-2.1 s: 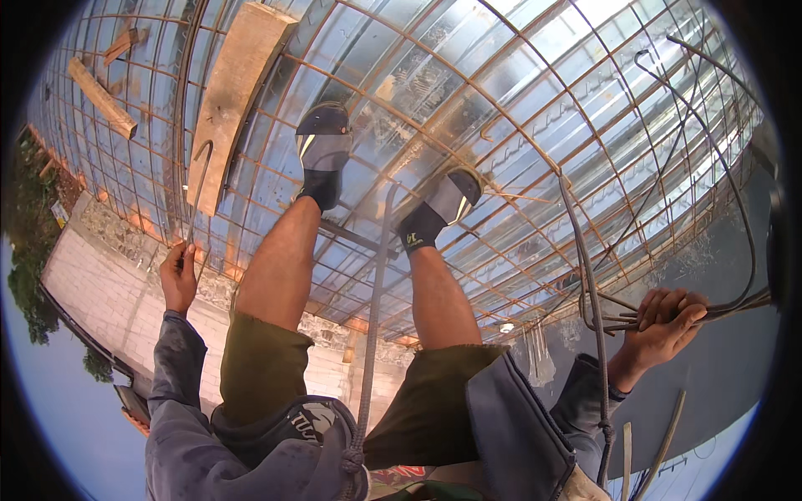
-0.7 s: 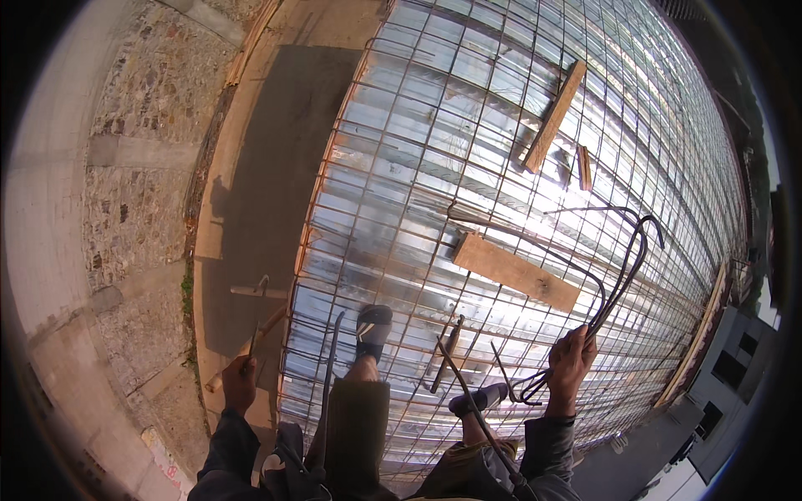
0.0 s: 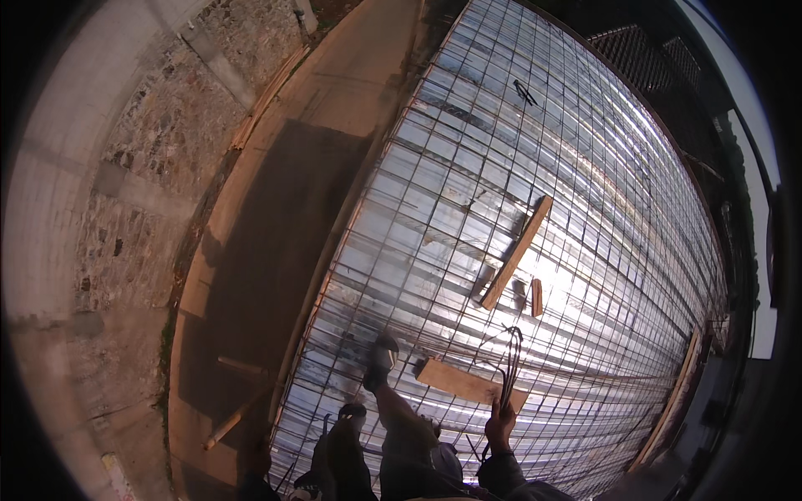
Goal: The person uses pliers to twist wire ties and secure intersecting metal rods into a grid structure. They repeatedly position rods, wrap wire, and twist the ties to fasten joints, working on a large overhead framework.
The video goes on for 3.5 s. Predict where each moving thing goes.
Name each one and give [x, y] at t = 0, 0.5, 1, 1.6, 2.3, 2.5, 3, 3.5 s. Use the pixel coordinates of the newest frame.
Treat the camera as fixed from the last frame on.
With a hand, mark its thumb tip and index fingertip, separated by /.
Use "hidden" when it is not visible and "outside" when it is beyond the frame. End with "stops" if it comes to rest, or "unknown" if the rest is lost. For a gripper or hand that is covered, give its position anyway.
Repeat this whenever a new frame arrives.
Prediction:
bundle of bent steel rods: [510, 373] [552, 303] [579, 160] [569, 84] [555, 24] [554, 16] [537, 6] [499, 25]
single hooked steel rod: hidden hidden [335, 254] [375, 193] [423, 85] [422, 70] hidden hidden
left hand: [266, 441]/[265, 440] [298, 396]/[296, 401] [343, 282]/[339, 289] [396, 203]/[397, 213] [434, 84]/[437, 91] [428, 66]/[427, 73] [400, 36]/[394, 41] [434, 21]/[430, 22]
right hand: [497, 400]/[496, 402] [540, 338]/[539, 346] [581, 194]/[583, 207] [577, 110]/[580, 115] [569, 40]/[570, 45] [565, 28]/[567, 34] [542, 16]/[546, 19] [502, 35]/[503, 33]

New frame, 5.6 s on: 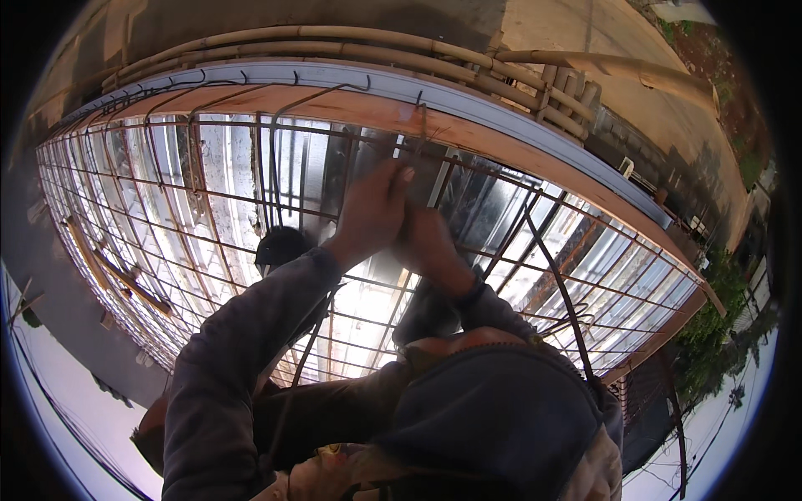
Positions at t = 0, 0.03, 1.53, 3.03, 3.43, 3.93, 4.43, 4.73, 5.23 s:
single hooked steel rod: [417, 150] [417, 152] [414, 161] [414, 141] [417, 141] [379, 129] [410, 136] [390, 221] [322, 449]
left hand: [405, 174]/[403, 172] [405, 172]/[403, 170] [402, 189]/[389, 180] [414, 158]/[404, 170] [414, 163]/[410, 174] [379, 140]/[386, 166] [379, 165]/[367, 211] [278, 402]/[198, 363] outside
right hand: [386, 226]/[388, 214] [387, 226]/[389, 215] [415, 174]/[421, 150] [531, 198]/[529, 188] [474, 223]/[475, 216] [477, 234]/[476, 217] [516, 192]/[541, 166] [501, 163]/[520, 107] [400, 262]/[389, 222]

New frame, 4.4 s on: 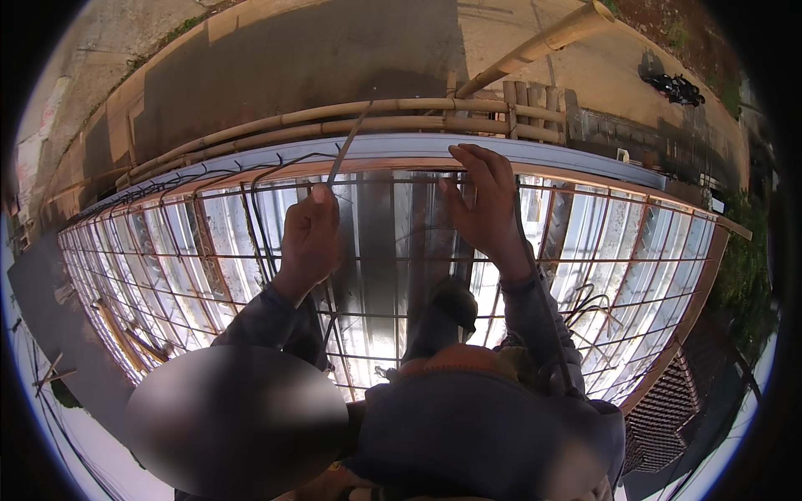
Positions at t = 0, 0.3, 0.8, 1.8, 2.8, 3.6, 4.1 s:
single hooked steel rod: [338, 163] [308, 210] [282, 424] [246, 360] [256, 358] [252, 289] [304, 237]
left hand: [318, 189]/[323, 230] [245, 375]/[183, 330] [181, 460]/[128, 438] [188, 414]/[153, 402] [205, 394]/[192, 410] [205, 373]/[200, 389] [309, 194]/[311, 165]
right hand: [451, 185]/[455, 151] [408, 157]/[393, 105] [359, 268]/[347, 239] [358, 261]/[377, 241] [330, 315]/[398, 287] [354, 244]/[374, 175] [332, 289]/[334, 255]

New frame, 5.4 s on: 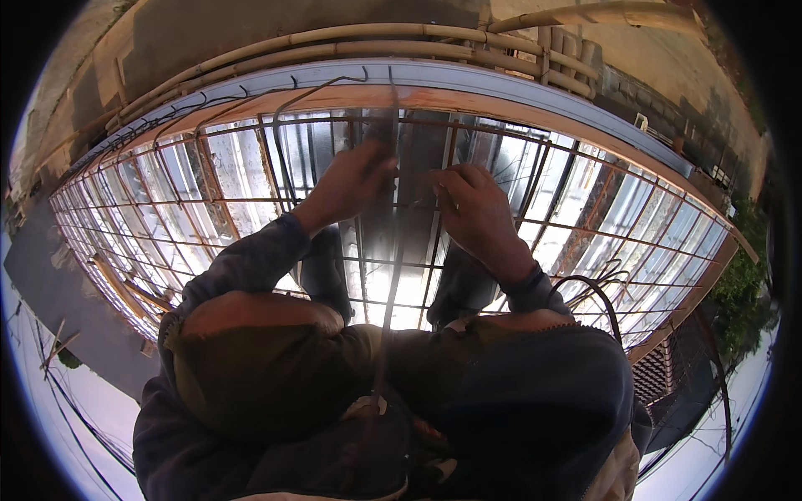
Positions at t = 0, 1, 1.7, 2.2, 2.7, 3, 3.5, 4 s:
single hooked steel rod: [395, 144] [407, 136] [411, 162] [413, 166] [410, 172] [408, 173] [406, 172] [405, 180]
left hand: [391, 163]/[386, 157] [407, 166]/[409, 162] [409, 156]/[414, 148] [417, 179]/[415, 165] [411, 185]/[410, 173] [406, 185]/[412, 161] [407, 189]/[406, 155] [405, 195]/[393, 169]
right hand: [445, 195]/[434, 181] [497, 185]/[495, 179] [445, 172]/[447, 163] [452, 226]/[447, 218] [437, 219]/[438, 217] [403, 227]/[409, 228] [402, 212]/[409, 208] [424, 206]/[426, 201]

